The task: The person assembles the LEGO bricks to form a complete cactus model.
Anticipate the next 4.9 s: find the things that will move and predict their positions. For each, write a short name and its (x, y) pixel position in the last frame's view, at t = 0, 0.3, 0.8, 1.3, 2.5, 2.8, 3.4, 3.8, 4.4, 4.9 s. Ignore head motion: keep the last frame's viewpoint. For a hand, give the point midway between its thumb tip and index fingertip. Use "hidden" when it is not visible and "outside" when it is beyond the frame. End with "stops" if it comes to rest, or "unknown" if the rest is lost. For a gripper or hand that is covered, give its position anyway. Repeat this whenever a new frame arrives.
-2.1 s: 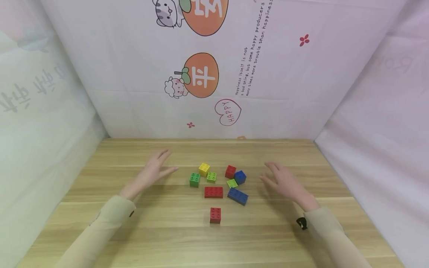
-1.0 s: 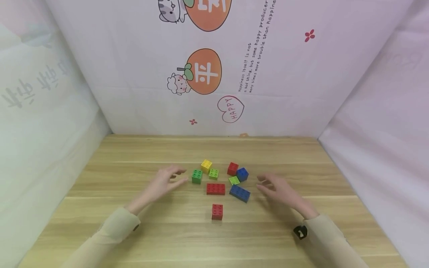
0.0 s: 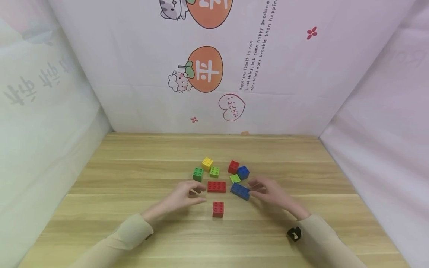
long blue LEGO brick: (241, 191) (241, 191) (240, 190) (240, 190) (241, 192) (241, 191) (237, 191) (233, 191) (227, 194) (224, 197)
left hand: (211, 196) (215, 201) (220, 207) (221, 208) (218, 204) (218, 204) unknown
right hand: (254, 189) (252, 189) (249, 189) (246, 191) (246, 192) (247, 191) (243, 192) (240, 192) (233, 195) (230, 198)

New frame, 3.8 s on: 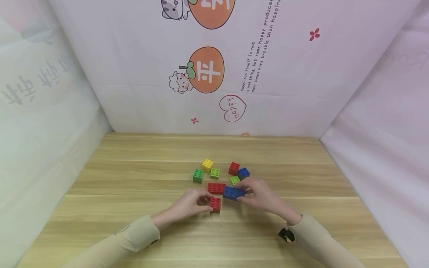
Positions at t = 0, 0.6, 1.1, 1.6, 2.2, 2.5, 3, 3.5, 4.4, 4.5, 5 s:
long blue LEGO brick: (234, 194) (228, 197) (224, 199) (222, 199) stops
right hand: (241, 194) (233, 197) (230, 200) (228, 200) (226, 201) (225, 202) (224, 201) stops

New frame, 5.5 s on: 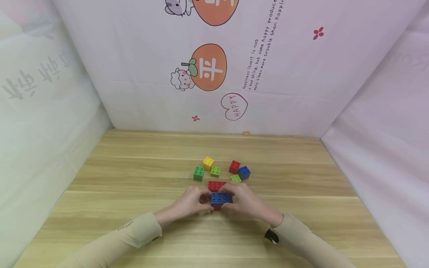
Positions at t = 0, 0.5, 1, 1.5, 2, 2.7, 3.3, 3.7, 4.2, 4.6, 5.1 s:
right hand: (224, 200) (224, 200) (226, 187) (223, 170) (221, 169) (220, 170) (220, 172) (221, 173) (224, 172) (223, 174) (225, 178)

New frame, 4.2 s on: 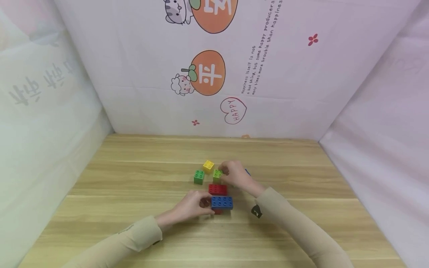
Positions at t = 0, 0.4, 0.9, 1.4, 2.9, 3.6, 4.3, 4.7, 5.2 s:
lime green square LEGO brick: (217, 175) (218, 176) (220, 179) (220, 183) (218, 197) stops
right hand: (223, 174) (223, 177) (225, 180) (226, 184) (223, 199) stops

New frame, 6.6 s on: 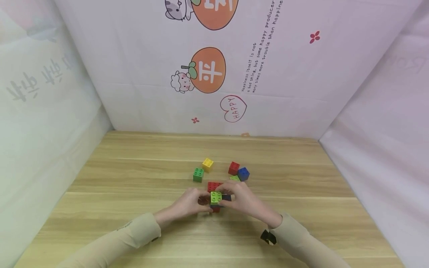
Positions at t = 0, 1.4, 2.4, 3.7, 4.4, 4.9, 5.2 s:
long red LEGO brick: (215, 186) (215, 186) (217, 186) (209, 185) (205, 180) (209, 187) (210, 192)
left hand: (218, 206) (211, 193) (216, 188) (213, 187) (208, 182) (212, 189) (213, 193)

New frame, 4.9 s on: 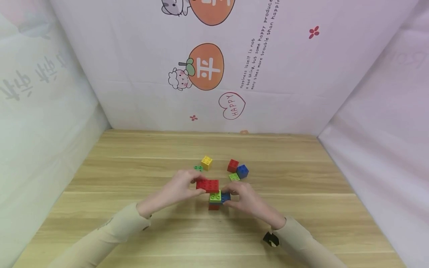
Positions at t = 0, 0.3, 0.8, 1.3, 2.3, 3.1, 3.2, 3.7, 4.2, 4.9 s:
left hand: (211, 187) (212, 192) (215, 193) (215, 193) (215, 194) (215, 194) (216, 194) (215, 193) (214, 188) (202, 168)

